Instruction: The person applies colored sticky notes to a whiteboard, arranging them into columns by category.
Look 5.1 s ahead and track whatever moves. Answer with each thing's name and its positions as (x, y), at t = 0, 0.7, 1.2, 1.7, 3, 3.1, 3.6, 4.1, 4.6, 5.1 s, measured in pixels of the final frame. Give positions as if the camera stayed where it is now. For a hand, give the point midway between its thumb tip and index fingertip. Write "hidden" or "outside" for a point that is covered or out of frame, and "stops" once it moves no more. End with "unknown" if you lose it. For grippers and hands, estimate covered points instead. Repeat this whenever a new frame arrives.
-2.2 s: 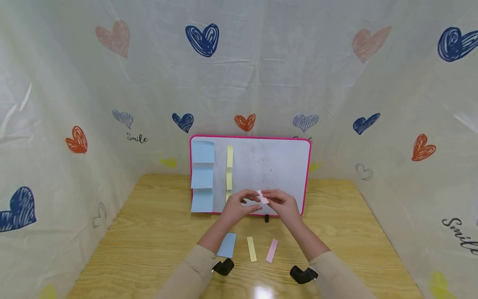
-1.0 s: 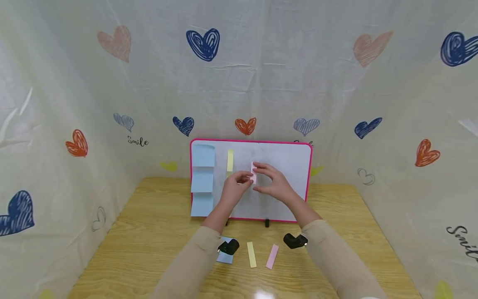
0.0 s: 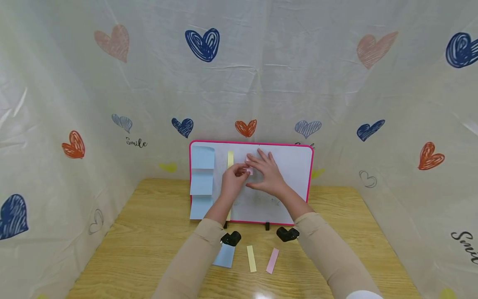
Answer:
left hand: (247, 169) (247, 173) (248, 187) (252, 204) (269, 257) (270, 259) stops
right hand: (243, 173) (247, 174) (250, 185) (259, 204) (272, 265) (272, 265) (274, 264) (274, 266) (274, 263) (273, 262)

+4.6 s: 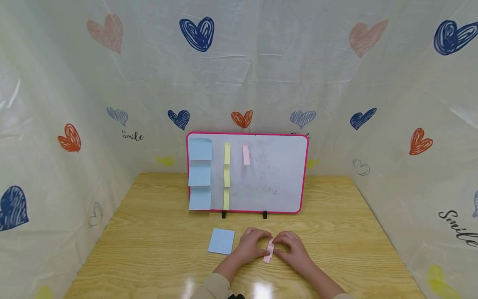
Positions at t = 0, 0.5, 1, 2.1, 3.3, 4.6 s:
pink sticky note strip: (270, 249) (270, 250) (271, 245) (273, 238) (276, 228) (258, 203)
left hand: (270, 247) (270, 248) (269, 248) (269, 248) (269, 245) (256, 210)
right hand: (271, 250) (271, 249) (272, 245) (274, 238) (276, 230) (258, 207)

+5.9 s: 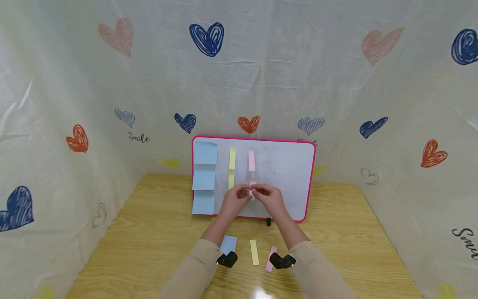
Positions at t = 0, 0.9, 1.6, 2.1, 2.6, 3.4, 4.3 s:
left hand: (250, 194) (247, 187) (247, 187) (247, 188) (249, 199) (262, 226) (270, 258)
right hand: (250, 190) (248, 180) (248, 179) (247, 180) (252, 190) (266, 225) (272, 254)

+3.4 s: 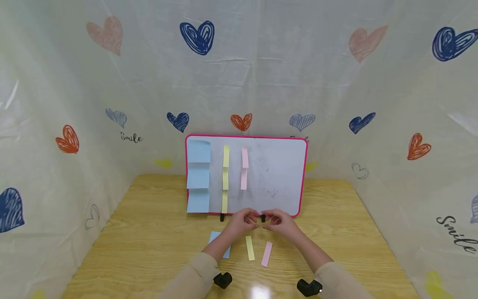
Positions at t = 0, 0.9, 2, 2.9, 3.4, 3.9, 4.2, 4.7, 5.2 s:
pink sticky note strip: hidden hidden hidden (268, 253) (269, 247) (270, 245) (271, 243) stops
left hand: (257, 222) (265, 253) (267, 254) (267, 254) (266, 254) (266, 254) (266, 254) (266, 254) (265, 246)
right hand: (261, 221) (267, 249) (270, 255) (269, 253) (270, 250) (271, 247) (272, 245) stops

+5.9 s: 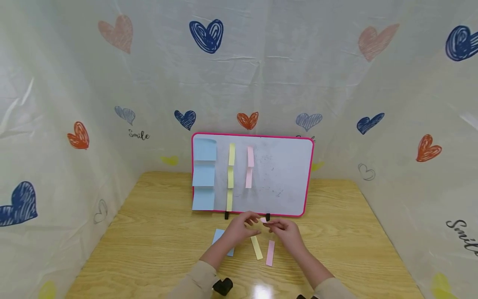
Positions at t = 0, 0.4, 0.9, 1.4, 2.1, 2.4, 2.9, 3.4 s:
pink sticky note strip: (264, 221) (256, 211) (252, 205) (249, 203) stops
left hand: (259, 227) (255, 219) (252, 210) (249, 208) stops
right hand: (266, 226) (259, 218) (251, 209) (249, 204) stops

